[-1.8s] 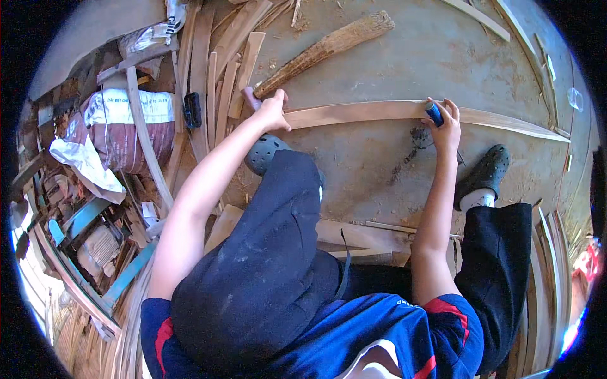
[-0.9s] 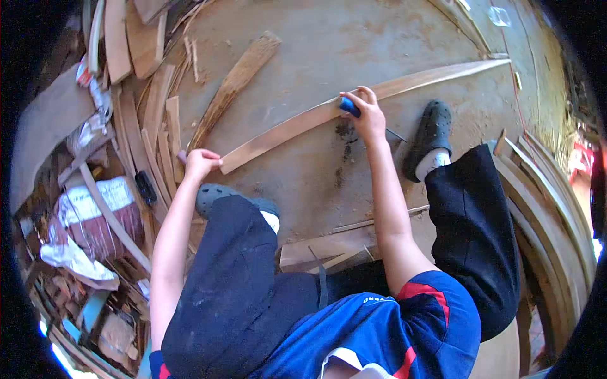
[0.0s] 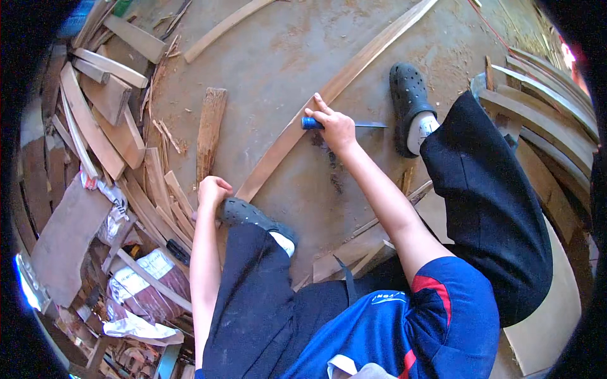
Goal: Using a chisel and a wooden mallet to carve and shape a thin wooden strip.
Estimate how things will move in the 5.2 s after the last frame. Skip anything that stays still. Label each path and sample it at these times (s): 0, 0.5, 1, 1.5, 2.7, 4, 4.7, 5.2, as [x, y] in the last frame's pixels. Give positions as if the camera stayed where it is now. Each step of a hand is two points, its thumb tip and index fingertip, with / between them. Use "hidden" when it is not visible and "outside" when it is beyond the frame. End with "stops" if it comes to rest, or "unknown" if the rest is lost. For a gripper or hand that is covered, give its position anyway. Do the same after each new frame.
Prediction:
blue-handled chisel: [334, 124] [368, 83] [333, 105] [360, 80] [346, 83] [323, 82] [349, 80] [334, 78]
club-shaped wooden mallet: [209, 133] [209, 133] [209, 133] [209, 133] [209, 133] [333, 123] [221, 121] [245, 117]
long curved wooden strip: [329, 92] [336, 90] [340, 81] [335, 84] stops
short curved wooden slat: [275, 153] [281, 147] [285, 139] [286, 139] [290, 137] hidden [281, 146] [281, 146]
left hand: [226, 192]/[228, 189] [247, 193]/[234, 173] [262, 186]/[253, 165] [262, 188]/[253, 166] [266, 187]/[255, 164] [262, 215]/[228, 187] [233, 205]/[209, 193] [242, 207]/[218, 193]
right hand: [319, 122]/[308, 113] [347, 78]/[353, 78] [315, 109]/[322, 106] [332, 67]/[342, 81] [336, 58]/[337, 77] [310, 75]/[310, 78] [349, 57]/[348, 75] [320, 56]/[322, 77]

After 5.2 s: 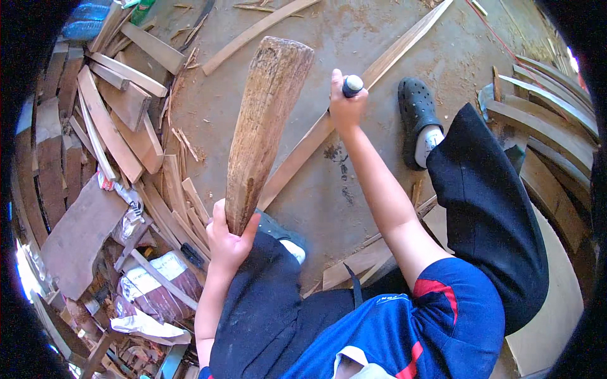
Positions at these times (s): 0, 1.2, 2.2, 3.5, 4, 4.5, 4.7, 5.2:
blue-handled chisel: [346, 94] [368, 105] [343, 114] [407, 104] [398, 98] [390, 96] [360, 102] [353, 108]
club-shaped wooden mallet: [263, 131] [258, 127] [351, 159] [242, 145] stops
long curved wooden strip: [373, 74] [373, 74] [373, 74] [373, 74] [333, 113] [332, 123] [325, 126] [323, 128]
short curved wooden slat: [295, 160] [295, 160] [295, 160] [229, 119] [184, 150] stops
left hand: [257, 214]/[235, 200] [258, 215]/[236, 200] [273, 238]/[249, 211] [241, 162]/[222, 156] [286, 181]/[273, 171] stops
right hand: [333, 72]/[335, 93] [361, 83]/[360, 99] [342, 98]/[333, 105] [424, 76]/[415, 99] [417, 71]/[412, 93] [401, 68]/[402, 86] [362, 74]/[366, 83] [343, 88]/[352, 102]

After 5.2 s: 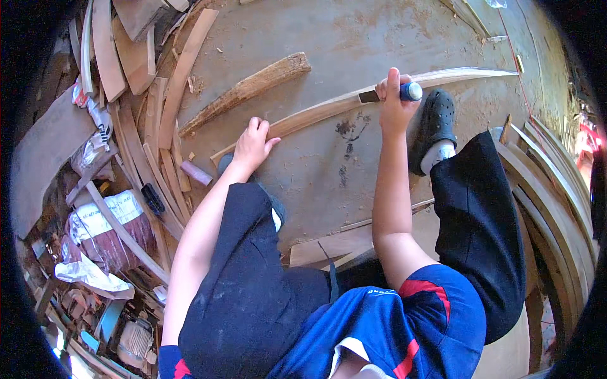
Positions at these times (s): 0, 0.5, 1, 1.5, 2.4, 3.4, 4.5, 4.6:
blue-handled chisel: [392, 94] [392, 97] [390, 98] [393, 98] [374, 80] [382, 79] [387, 91] [399, 98]
club-shaped wooden mallet: [247, 89] [247, 89] [247, 89] [247, 89] [259, 86] [367, 58] [376, 56] [344, 66]
left hand: [277, 139]/[266, 129] [277, 140]/[265, 133] [277, 140]/[265, 133] [277, 140]/[265, 134] [242, 120]/[224, 107] [303, 136]/[281, 96] [315, 150]/[288, 105] [299, 157]/[277, 119]
right hand: [391, 71]/[392, 88] [391, 75]/[389, 92] [389, 75]/[387, 92] [394, 75]/[392, 91] [357, 63]/[362, 82] [364, 61]/[366, 74] [383, 68]/[381, 76] [409, 74]/[409, 86]

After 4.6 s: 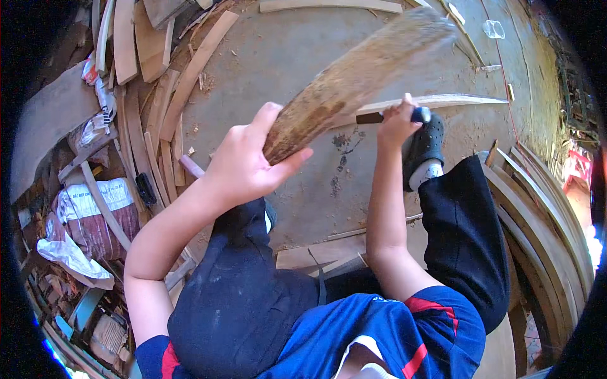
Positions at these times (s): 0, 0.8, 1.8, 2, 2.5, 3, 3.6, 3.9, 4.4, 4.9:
blue-handled chisel: [395, 117] [388, 108] hidden hidden hidden [387, 116] [388, 112] [389, 112] [384, 103] [387, 109]
club-shaped wooden mallet: [353, 81] [332, 91] [360, 103] [414, 73] [398, 66] [301, 70] [307, 81] [301, 84] [319, 78] [323, 72]
left hand: [306, 154]/[290, 119] [295, 163]/[278, 133] [308, 157]/[293, 125] [346, 153]/[322, 98] [339, 163]/[317, 116] [279, 149]/[254, 127] [279, 155]/[257, 135] [278, 155]/[257, 136] [278, 151]/[255, 123] [282, 147]/[258, 120]
right hand: [406, 96]/[405, 107] [389, 85]/[391, 96] [374, 87]/[373, 82] [367, 85]/[369, 86] [368, 83]/[365, 78] [388, 96]/[386, 107] [392, 91]/[395, 102] [394, 90]/[394, 103] [383, 80]/[377, 93] [389, 85]/[386, 101]

